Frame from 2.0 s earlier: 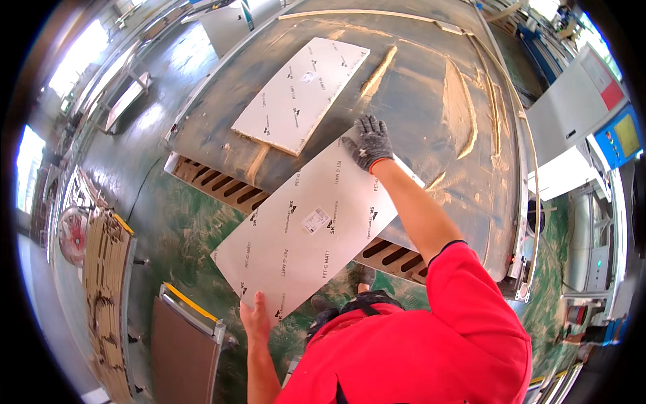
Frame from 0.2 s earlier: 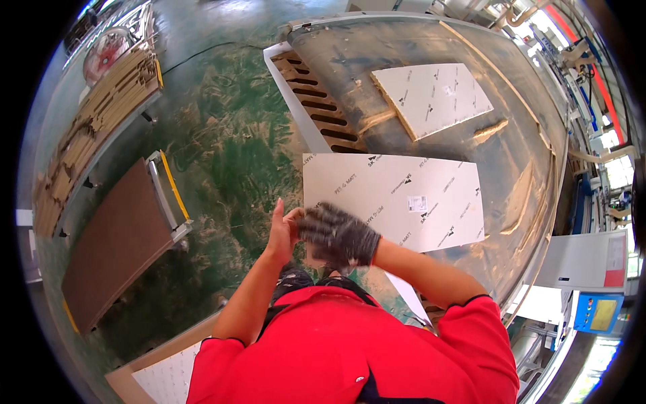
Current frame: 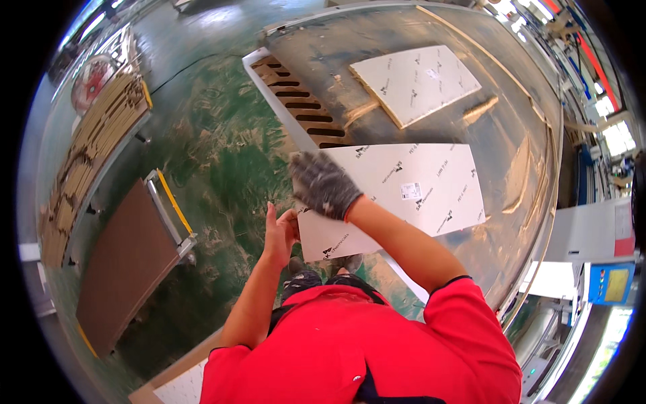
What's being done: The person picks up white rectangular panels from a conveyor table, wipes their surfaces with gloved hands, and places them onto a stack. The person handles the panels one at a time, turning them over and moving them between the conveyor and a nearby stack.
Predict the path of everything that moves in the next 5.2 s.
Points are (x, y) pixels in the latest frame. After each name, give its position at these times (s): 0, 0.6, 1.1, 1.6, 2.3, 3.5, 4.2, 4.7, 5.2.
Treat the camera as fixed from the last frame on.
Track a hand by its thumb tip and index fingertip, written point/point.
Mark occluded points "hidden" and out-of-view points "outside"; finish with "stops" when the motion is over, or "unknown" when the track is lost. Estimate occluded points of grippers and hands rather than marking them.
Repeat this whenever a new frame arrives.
white rectangular panel with printed film: (398, 197) (393, 191) (425, 186) (481, 184) (486, 187) stops
white rectangular panel with printed film: (420, 81) (420, 81) (420, 81) (420, 81) (420, 79) (380, 92) (374, 96) (363, 97) (358, 86)
left hand: (269, 203)/(298, 215) (289, 210)/(299, 205) (349, 225)/(350, 228) (407, 222)/(403, 231) (360, 63)/(352, 63) (297, 97)/(299, 101) (315, 124)/(318, 124) (284, 125)/(286, 127) (267, 123)/(263, 127)
right hand: (301, 201)/(294, 174) (369, 225)/(380, 194) (490, 213)/(502, 205) (465, 233)/(478, 219) (406, 135)/(414, 130) (308, 120)/(315, 97) (362, 103)/(374, 86) (352, 107)/(359, 86) (318, 109)/(320, 85)

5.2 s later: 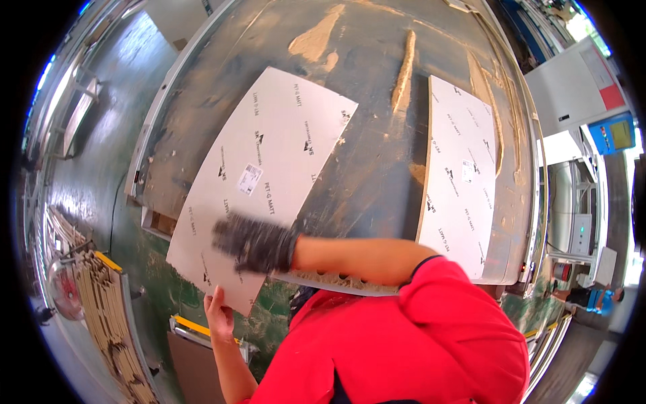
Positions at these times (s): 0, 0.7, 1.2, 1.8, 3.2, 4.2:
white rectangular panel with printed film: (254, 182) (247, 174) (250, 175) (297, 150) stops
left hand: (217, 288)/(218, 290) (213, 289)/(213, 281) (235, 279)/(240, 275) (253, 231)/(255, 226) (257, 191)/(265, 147) (261, 194)/(268, 148)
right hand: (243, 262)/(220, 236) (297, 115)/(294, 87) (351, 86)/(353, 65) (283, 239)/(283, 207) (289, 219)/(302, 196) (356, 211)/(384, 192)

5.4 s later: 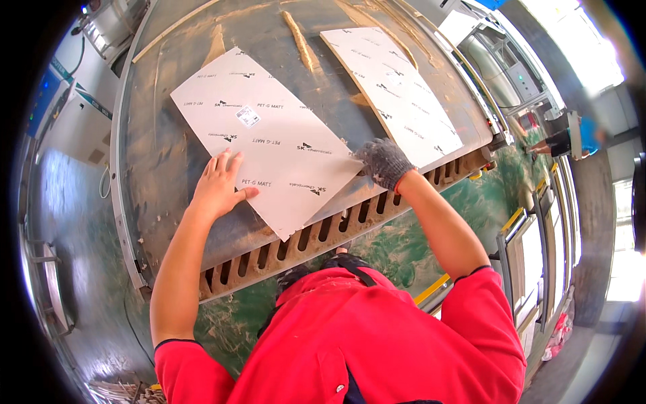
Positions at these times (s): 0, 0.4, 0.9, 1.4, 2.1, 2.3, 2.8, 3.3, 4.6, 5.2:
white rectangular panel with printed film: (262, 133) (263, 133) (265, 133) (263, 132) (263, 132) (255, 136) (251, 136) (257, 131) (286, 222) (275, 201)
left hand: (255, 191)/(238, 154) (252, 190)/(236, 154) (255, 191)/(237, 155) (254, 190)/(236, 155) (259, 187)/(239, 152) (250, 179)/(234, 156) (219, 258)/(236, 252) (286, 245)/(297, 239) (308, 324)/(297, 310) (303, 308)/(296, 291)
right hand: (367, 165)/(365, 158) (371, 151)/(373, 155) (369, 158)/(377, 159) (354, 154)/(357, 154) (363, 167)/(367, 165) (329, 176)/(319, 159) (262, 211)/(242, 188) (266, 214)/(243, 203) (243, 225)/(220, 210) (372, 97)/(368, 87)

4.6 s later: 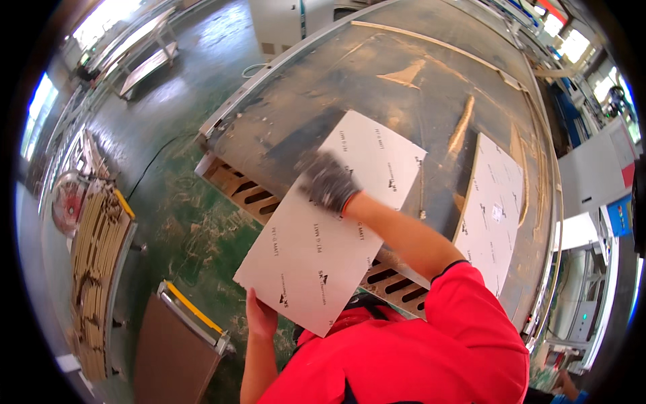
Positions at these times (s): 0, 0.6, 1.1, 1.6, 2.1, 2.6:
white rectangular panel with printed film: (492, 215) (492, 215) (484, 219) (482, 220) (477, 228) (482, 234)
white rectangular panel with printed film: (328, 217) (339, 199) (382, 175) (382, 177) (391, 184) (448, 200)
left hand: (253, 286)/(260, 272) (265, 272)/(276, 260) (309, 235)/(324, 233) (316, 235)/(329, 238) (326, 230)/(343, 215) (373, 255)/(388, 252)
right hand: (304, 185)/(304, 161) (469, 205)/(474, 196) (477, 298)/(495, 297) (470, 296)/(491, 302) (447, 288)/(443, 279) (436, 294)/(452, 267)

